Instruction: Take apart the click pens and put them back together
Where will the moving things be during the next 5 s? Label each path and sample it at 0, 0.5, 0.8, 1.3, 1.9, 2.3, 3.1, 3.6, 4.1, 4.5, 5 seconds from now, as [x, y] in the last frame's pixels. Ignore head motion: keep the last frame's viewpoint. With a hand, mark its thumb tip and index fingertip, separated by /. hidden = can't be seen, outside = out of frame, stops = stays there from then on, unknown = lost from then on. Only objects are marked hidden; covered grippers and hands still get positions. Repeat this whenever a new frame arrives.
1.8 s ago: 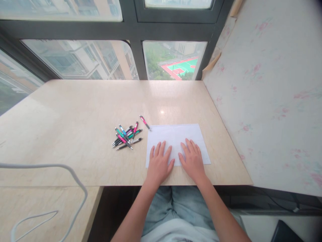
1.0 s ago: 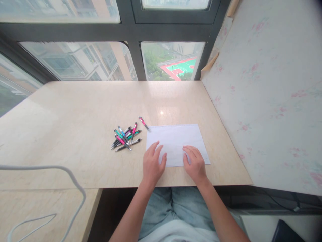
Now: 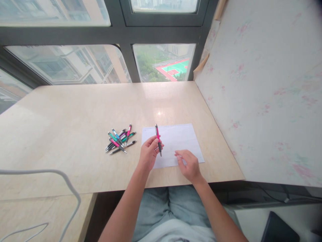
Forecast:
pink click pen barrel: [157, 133] [157, 141] [158, 143] [159, 144] [161, 145] [159, 143] [159, 152] stops
black pen grip with metal tip: [160, 149] [170, 141] [173, 142] [172, 143] [173, 145] [173, 142] [173, 149] [176, 150] stops
left hand: [158, 139]/[159, 136] [163, 144]/[161, 140] [161, 146]/[159, 139] [159, 144]/[158, 144] [160, 143]/[159, 145] [159, 143]/[159, 140] [158, 150]/[159, 150] [163, 149]/[164, 147] [161, 150]/[162, 149] stops
right hand: [179, 158]/[174, 154] [176, 140]/[174, 140] [178, 141]/[175, 141] [178, 142]/[175, 143] [177, 143]/[176, 144] [180, 139]/[176, 140] [179, 145]/[172, 148] [181, 146]/[180, 156] stops

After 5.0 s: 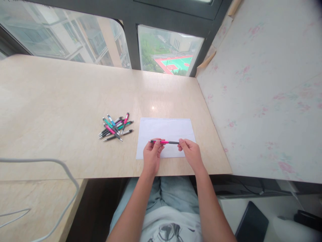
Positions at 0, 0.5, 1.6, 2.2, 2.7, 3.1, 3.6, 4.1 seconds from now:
pink click pen barrel: [159, 142] [158, 143] [157, 142] [158, 142] [155, 141] [153, 141] stops
black pen grip with metal tip: [174, 143] [174, 143] [174, 143] [178, 141] [183, 141] [179, 137] [182, 132] [180, 129]
left hand: [159, 141]/[159, 140] [159, 141]/[160, 141] [158, 141]/[159, 140] [158, 141]/[159, 140] [153, 141]/[154, 139] [152, 141]/[151, 139] stops
right hand: [180, 139]/[178, 149] [180, 140]/[179, 150] [182, 140]/[179, 142] [184, 143]/[183, 139] [190, 143]/[189, 139] [187, 139]/[186, 136] [186, 134]/[186, 133] [182, 135]/[182, 135]

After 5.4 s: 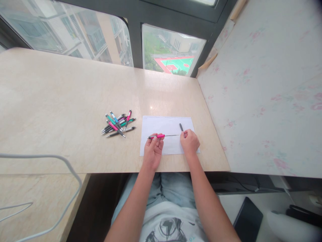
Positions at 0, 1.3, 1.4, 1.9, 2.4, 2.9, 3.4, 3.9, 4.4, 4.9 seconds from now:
pink click pen barrel: [157, 136] [158, 136] [158, 136] [158, 136] [158, 139] [153, 138] [153, 138] [156, 139] [163, 140] [155, 139]
thin ink refill: [172, 135] [172, 136] [172, 136] [172, 137] [171, 141] [168, 137] [167, 137] [171, 139] [178, 145] [181, 145]
small metal spring: hidden hidden hidden hidden [174, 141] [185, 138] [181, 133] [178, 128] stops
left hand: [157, 137]/[156, 135] [157, 137]/[156, 135] [157, 137]/[156, 135] [158, 137]/[157, 135] [166, 140]/[165, 138] [160, 137]/[159, 136] [160, 137]/[158, 136] [164, 139]/[164, 137] [171, 143]/[169, 139] [162, 138]/[161, 137]
right hand: [184, 133]/[184, 135] [183, 133]/[184, 134] [183, 133]/[184, 134] [183, 136]/[179, 134] [178, 143]/[175, 142] [187, 139]/[185, 139] [180, 129]/[179, 129] [182, 132]/[178, 132] [183, 146]/[179, 146] [189, 149]/[186, 149]

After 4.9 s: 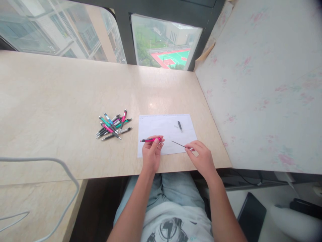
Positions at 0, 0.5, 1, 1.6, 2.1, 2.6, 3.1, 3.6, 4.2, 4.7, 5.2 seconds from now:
pink click pen barrel: [151, 140] [155, 139] [155, 139] [156, 140] [160, 141] [156, 137] [153, 136] [152, 137] [158, 126] [160, 127] [160, 127]
thin ink refill: [180, 145] [176, 132] [173, 127] stops
small white plastic click piece: hidden hidden hidden hidden hidden [171, 147] [170, 133] [169, 127] stops
left hand: [159, 139]/[159, 137] [159, 139]/[160, 138] [159, 139]/[159, 138] [163, 140]/[164, 139] [168, 145]/[165, 139] [160, 139]/[158, 137] [153, 138]/[152, 137] [152, 138]/[151, 136] [159, 131]/[160, 130] [165, 133]/[165, 134] [168, 154]/[168, 163]
right hand: [188, 148]/[185, 148] [180, 139]/[180, 142] [176, 132]/[176, 135] [180, 140]/[176, 139] [171, 147]/[171, 141] [173, 144]/[171, 147] [171, 133]/[169, 132] [174, 131]/[172, 128] [195, 148]/[192, 147] [196, 148]/[192, 148] [169, 156]/[171, 163]

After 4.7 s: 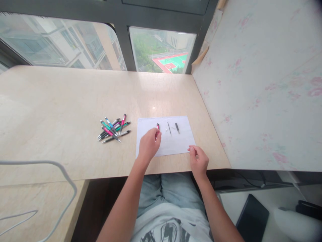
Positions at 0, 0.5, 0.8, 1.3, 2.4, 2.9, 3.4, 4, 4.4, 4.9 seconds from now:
pink click pen barrel: [158, 129] [158, 130] [158, 130] [158, 130] [158, 130] [158, 130] [158, 130] [156, 131] [154, 135] [151, 135]
left hand: [162, 135]/[162, 135] [164, 155]/[165, 164] [166, 156]/[165, 166] [166, 156]/[164, 165] [166, 156]/[165, 166] [167, 156]/[168, 163] [159, 130]/[155, 125] [158, 131]/[155, 126] [155, 134]/[156, 134] [150, 134]/[152, 134]
right hand: [193, 149]/[189, 149] [166, 157]/[168, 164] [167, 157]/[170, 165] [167, 157]/[169, 165] [169, 157]/[171, 165] [169, 156]/[171, 164] [169, 156]/[170, 164] [168, 156]/[170, 164] [171, 153]/[171, 162] [171, 132]/[169, 130]

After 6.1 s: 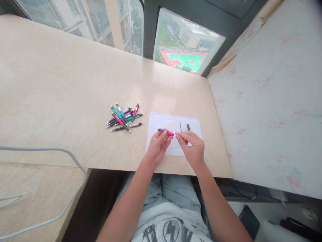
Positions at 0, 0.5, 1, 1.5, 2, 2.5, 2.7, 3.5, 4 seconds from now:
thin ink refill: [181, 127] [181, 127] [181, 127] [181, 127] [179, 128] [181, 133] [184, 138] [183, 139] [181, 140]
right hand: [179, 136]/[175, 135] [178, 137]/[175, 136] [179, 138]/[175, 137] [189, 136]/[188, 136] [185, 135]/[182, 131] [187, 139]/[186, 139] [192, 143]/[190, 143] [190, 143]/[189, 145] [187, 142]/[188, 149]

